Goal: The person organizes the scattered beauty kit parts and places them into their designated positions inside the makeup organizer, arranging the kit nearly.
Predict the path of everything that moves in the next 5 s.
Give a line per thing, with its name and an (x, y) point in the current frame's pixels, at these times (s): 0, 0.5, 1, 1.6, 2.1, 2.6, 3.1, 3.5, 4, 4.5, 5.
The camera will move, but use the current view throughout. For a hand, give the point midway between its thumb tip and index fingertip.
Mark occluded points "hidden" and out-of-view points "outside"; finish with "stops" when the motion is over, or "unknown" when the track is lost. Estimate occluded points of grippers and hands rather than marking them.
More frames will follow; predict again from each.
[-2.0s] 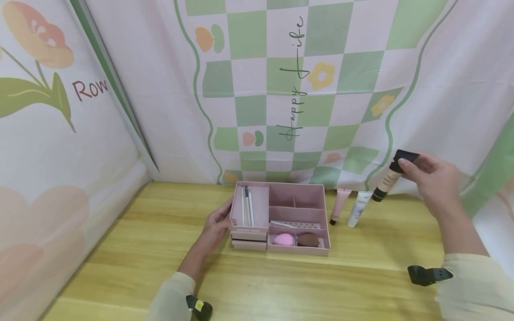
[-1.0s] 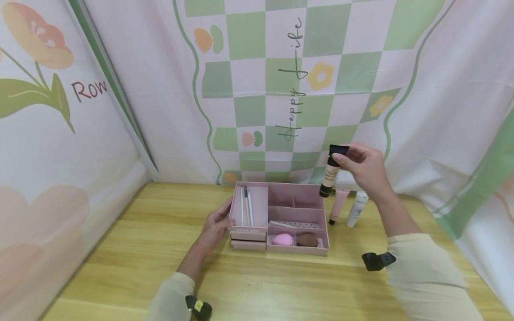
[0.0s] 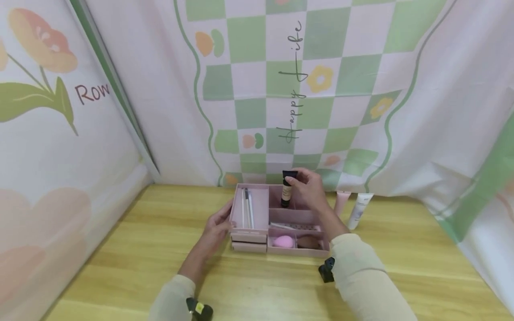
white cream tube: (359, 210) (359, 210) (359, 210) (359, 210) (359, 210) (359, 210) (359, 210) (359, 210) (358, 210) (358, 209) (364, 201)
right hand: (298, 176) (292, 190) (293, 192) (294, 191) (305, 186) (337, 180) (379, 180) (380, 194) (374, 199) (375, 198) (381, 189)

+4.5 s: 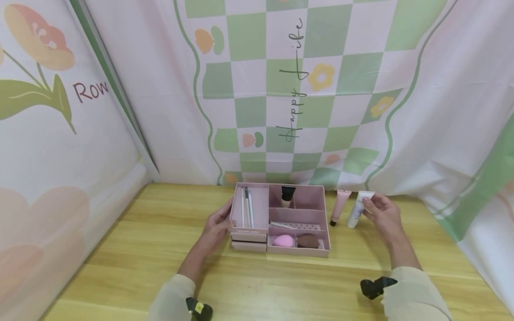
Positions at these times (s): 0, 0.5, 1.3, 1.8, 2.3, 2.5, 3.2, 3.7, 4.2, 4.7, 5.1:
white cream tube: (359, 209) (365, 200) (369, 166) (331, 167) (308, 182) (305, 187) (300, 197) stops
right hand: (376, 197) (382, 188) (387, 149) (347, 150) (323, 167) (318, 173) (312, 192) (313, 190) (318, 186) (349, 186) (360, 187)

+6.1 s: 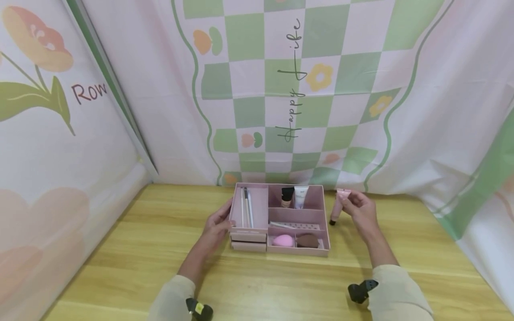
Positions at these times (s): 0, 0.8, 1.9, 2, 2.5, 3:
pink tube with black cap: (338, 207) (340, 188) (321, 191) (319, 194) (319, 198) (319, 198)
right hand: (352, 195) (356, 174) (334, 184) (333, 187) (333, 193) (332, 193)

